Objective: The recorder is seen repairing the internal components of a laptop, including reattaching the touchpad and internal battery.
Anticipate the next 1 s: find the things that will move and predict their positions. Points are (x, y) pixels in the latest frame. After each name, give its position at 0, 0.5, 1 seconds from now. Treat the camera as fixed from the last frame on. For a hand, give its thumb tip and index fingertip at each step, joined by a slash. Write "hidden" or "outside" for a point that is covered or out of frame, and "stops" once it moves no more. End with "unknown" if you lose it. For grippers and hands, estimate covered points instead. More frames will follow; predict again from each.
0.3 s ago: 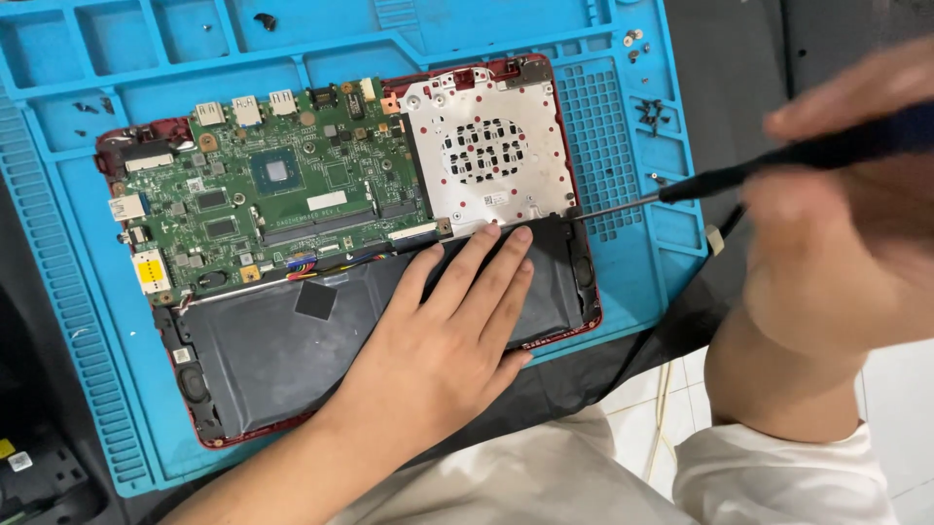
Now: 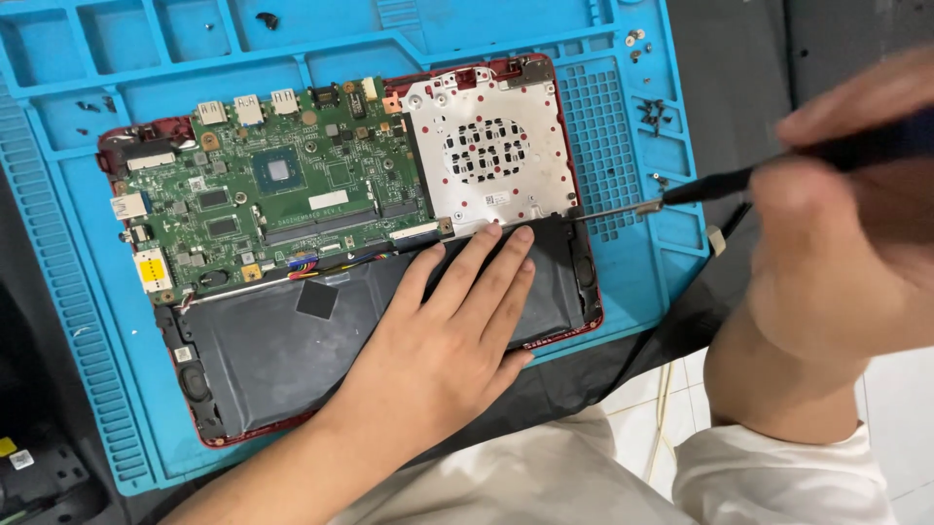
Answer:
black and blue precision screwdriver: (759, 174) (759, 150) (781, 165)
right hand: (819, 174)/(826, 102) (833, 147)/(842, 97) (765, 186)/(860, 67)

